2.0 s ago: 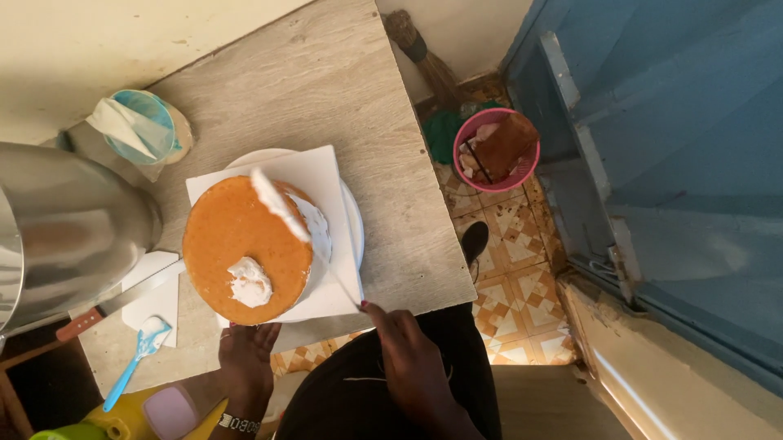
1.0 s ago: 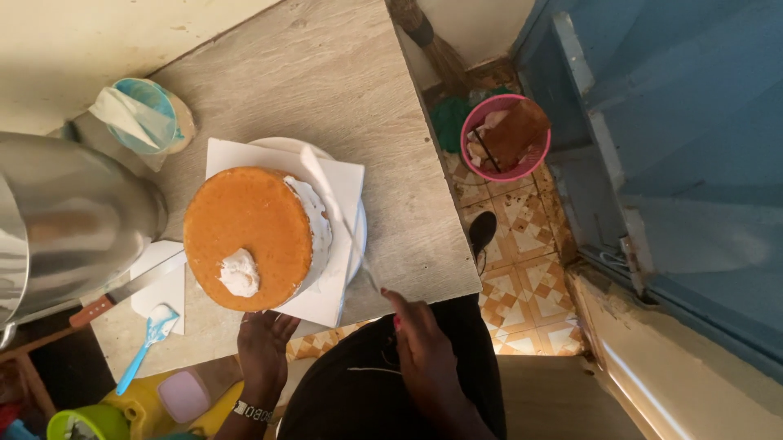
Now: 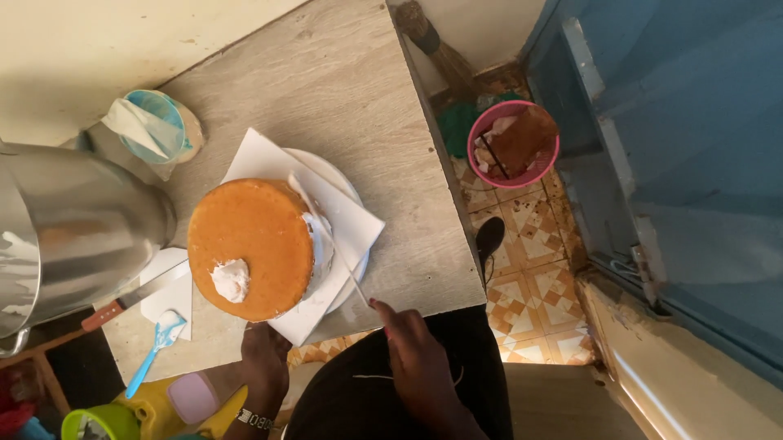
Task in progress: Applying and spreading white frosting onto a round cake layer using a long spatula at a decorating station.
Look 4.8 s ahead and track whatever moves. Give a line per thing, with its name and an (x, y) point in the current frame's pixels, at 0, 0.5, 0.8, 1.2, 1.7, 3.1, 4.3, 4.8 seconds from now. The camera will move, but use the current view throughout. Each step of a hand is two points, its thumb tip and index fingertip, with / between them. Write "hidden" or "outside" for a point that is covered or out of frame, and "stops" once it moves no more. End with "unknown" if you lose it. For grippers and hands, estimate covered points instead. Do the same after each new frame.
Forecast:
long metal icing spatula: (344, 262) (352, 244) (339, 244) (355, 260) (337, 280) (350, 272) (248, 343) (255, 338)
round cake on white square board: (257, 247) (258, 247) (257, 248) (255, 248) (257, 248) (255, 247) (249, 252) (238, 258)
left hand: (270, 328)/(263, 333) (266, 324)/(260, 333) (264, 316)/(260, 331) (257, 310)/(260, 302) (269, 326)/(265, 332) (272, 325)/(262, 295) (226, 329)/(249, 321) (219, 335)/(242, 321)
right hand: (394, 339)/(375, 301) (401, 318)/(385, 286) (389, 315)/(372, 280) (412, 347)/(391, 308) (403, 356)/(387, 330) (401, 352)/(382, 314) (342, 416)/(290, 397) (337, 419)/(302, 394)

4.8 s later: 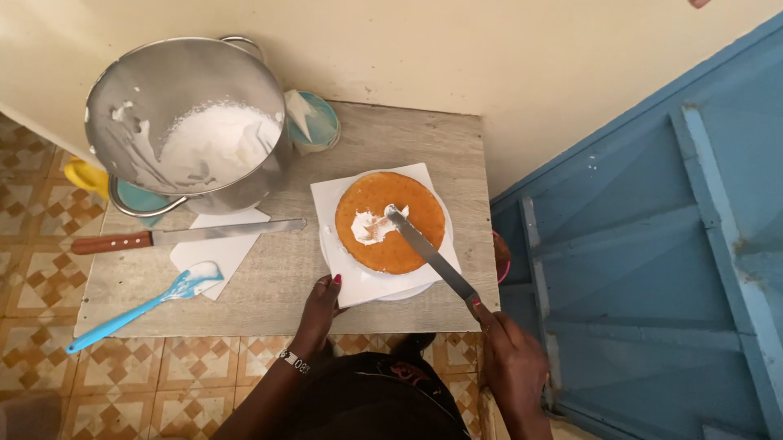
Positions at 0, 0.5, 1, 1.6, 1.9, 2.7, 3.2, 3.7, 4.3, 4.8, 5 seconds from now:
long metal icing spatula: (440, 264) (476, 260) (472, 282) (469, 271) (465, 268) (480, 263) (465, 277) (476, 270) (469, 264) (471, 261) (479, 248)
left hand: (339, 277)/(348, 277) (340, 275)/(349, 278) (333, 264)/(334, 259) (359, 273)/(365, 277) (372, 275)/(375, 274) (376, 276)/(375, 273) (382, 281)/(378, 276) (373, 278)/(373, 273) (358, 268)/(359, 263) (374, 260)/(371, 257) (371, 255)/(367, 247)
right hand: (495, 327)/(478, 303) (500, 328)/(502, 304) (493, 335)/(482, 319) (490, 326)/(477, 306) (480, 329)/(474, 304) (509, 319)/(489, 301) (489, 337)/(472, 314) (499, 321)/(481, 299) (493, 322)/(480, 298) (490, 316)/(484, 293) (502, 315)/(505, 288)

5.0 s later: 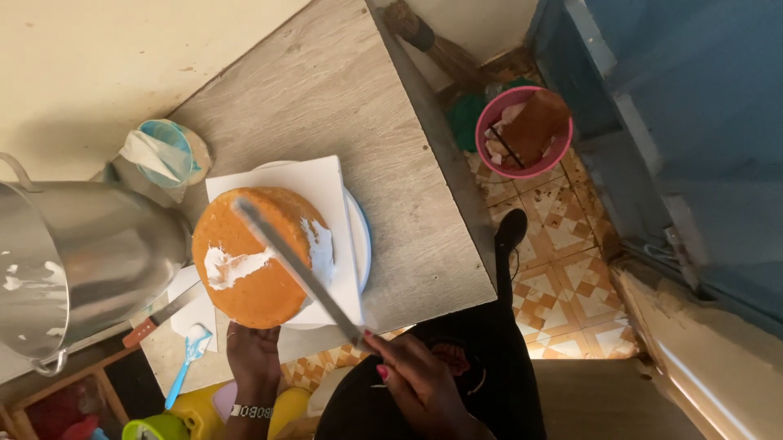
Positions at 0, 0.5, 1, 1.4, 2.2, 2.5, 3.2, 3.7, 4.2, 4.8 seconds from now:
long metal icing spatula: (313, 286) (316, 302) (394, 272) (413, 262) (320, 255) outside (2, 314) (26, 358) (67, 378) (14, 398)
large steel mixing bowl: (81, 265) (81, 265) (81, 265) (81, 265) (81, 265) (31, 260) (68, 296) (59, 301) (69, 297) (51, 294)
left hand: (245, 312)/(246, 297) (267, 324)/(257, 323) (259, 310)/(256, 298) (250, 307)/(244, 296) (98, 348)/(103, 340) (32, 354)/(30, 337) (84, 398)/(51, 393) (64, 411)/(37, 401) (52, 416)/(53, 395) (37, 418)/(26, 402)
right hand: (383, 368)/(370, 331) (387, 384)/(373, 346) (433, 362)/(420, 324) (447, 358)/(437, 317) (403, 315)/(387, 274) (36, 340)/(8, 322) outside/(5, 307) (11, 375)/(46, 371) (64, 392)/(73, 357) (49, 439)/(64, 391)

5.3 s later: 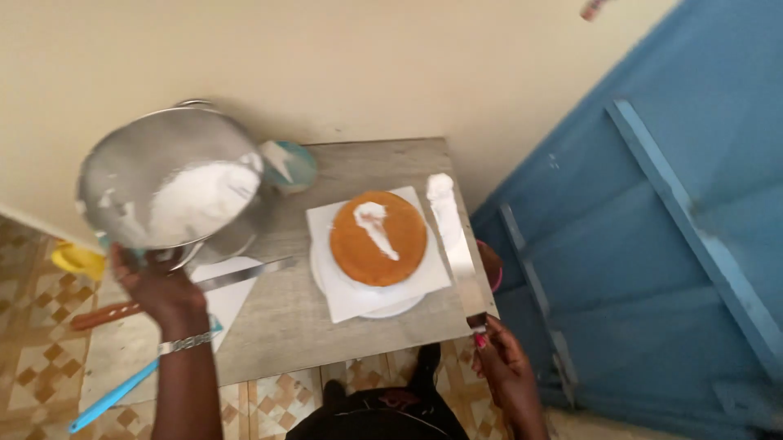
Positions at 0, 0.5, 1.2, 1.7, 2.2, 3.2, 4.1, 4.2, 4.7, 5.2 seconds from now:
long metal icing spatula: (462, 271) (472, 317) (467, 278) (456, 274) (462, 275) (454, 263) (456, 270) (455, 271) (459, 271) (449, 262)
round cake on white square board: (378, 241) (380, 239) (393, 238) (388, 239) (388, 239) (383, 241) (380, 242) (381, 242) (380, 242) (393, 236)
large steel mixing bowl: (177, 183) (184, 204) stops
left hand: (122, 252)/(114, 236) (350, 289)/(335, 283) (398, 300)/(387, 295) (388, 301)/(374, 297) (388, 303)/(368, 296) (374, 296)/(350, 288) (366, 295)/(341, 285) (368, 295)/(344, 286) (379, 306)/(358, 299) (411, 306)/(405, 306)
right hand: (481, 340)/(482, 316) (504, 375)/(493, 358) (497, 335)/(483, 312) (486, 331)/(472, 304) (490, 329)/(476, 305) (488, 318)/(474, 291) (492, 331)/(477, 300) (488, 326)/(475, 299) (491, 325)/(477, 303) (481, 327)/(472, 298)

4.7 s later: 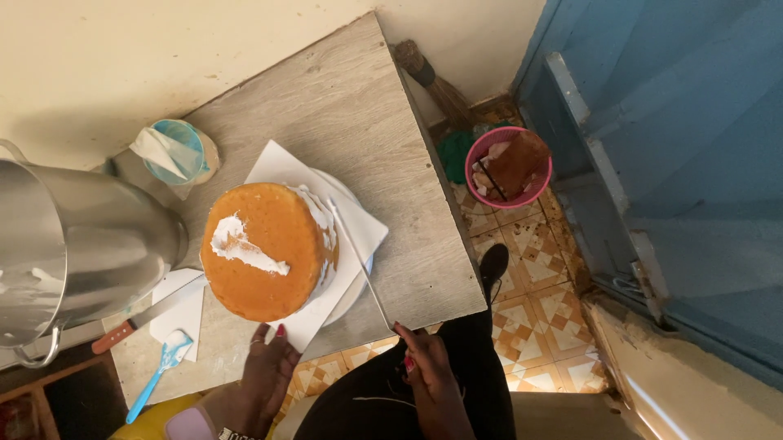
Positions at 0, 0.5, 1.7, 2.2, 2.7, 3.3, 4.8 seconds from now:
long metal icing spatula: (368, 279) (343, 276) (253, 347) (359, 306) (363, 293) (358, 289) (358, 276)
left hand: (285, 331)/(272, 316) (318, 330)/(319, 324) (314, 326)/(334, 316) (324, 325)/(343, 318) (327, 323)/(335, 321) (329, 327)/(333, 324) (294, 334)/(294, 335)
right hand: (411, 360)/(397, 323) (390, 370)/(377, 327) (327, 411)/(298, 379) (385, 401)/(393, 358) (398, 373)/(388, 333) (394, 368)/(382, 327) (399, 355)/(386, 314)

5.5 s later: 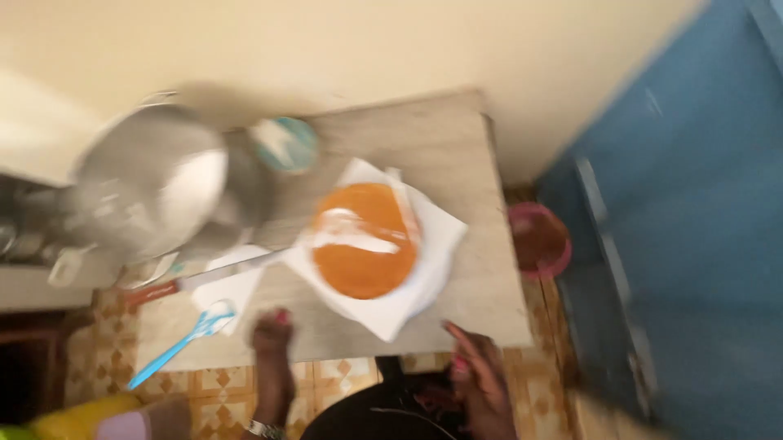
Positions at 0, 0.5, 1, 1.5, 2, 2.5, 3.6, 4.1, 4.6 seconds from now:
long metal icing spatula: (425, 263) (153, 231) (143, 175) (146, 281) (162, 265) (512, 353) (453, 287) (450, 274) (446, 295)
large steel mixing bowl: (165, 183) (165, 183) (175, 202) (200, 216) (177, 216) (152, 181) (234, 187) stops
left hand: (281, 323)/(281, 318) (110, 266)/(111, 248) (126, 310)/(109, 293) (150, 321)/(146, 306) (126, 316)/(118, 299) (128, 271)/(115, 254) (400, 320)/(393, 324) (394, 326)/(383, 327) (421, 313)/(421, 307)
right hand: (458, 366)/(448, 328) (231, 238)/(198, 213) (158, 176)/(175, 164) (156, 263)/(171, 271) (208, 298)/(213, 274) outside/(525, 404) (479, 355)/(468, 327) (476, 348)/(467, 324) (471, 376)/(466, 345)

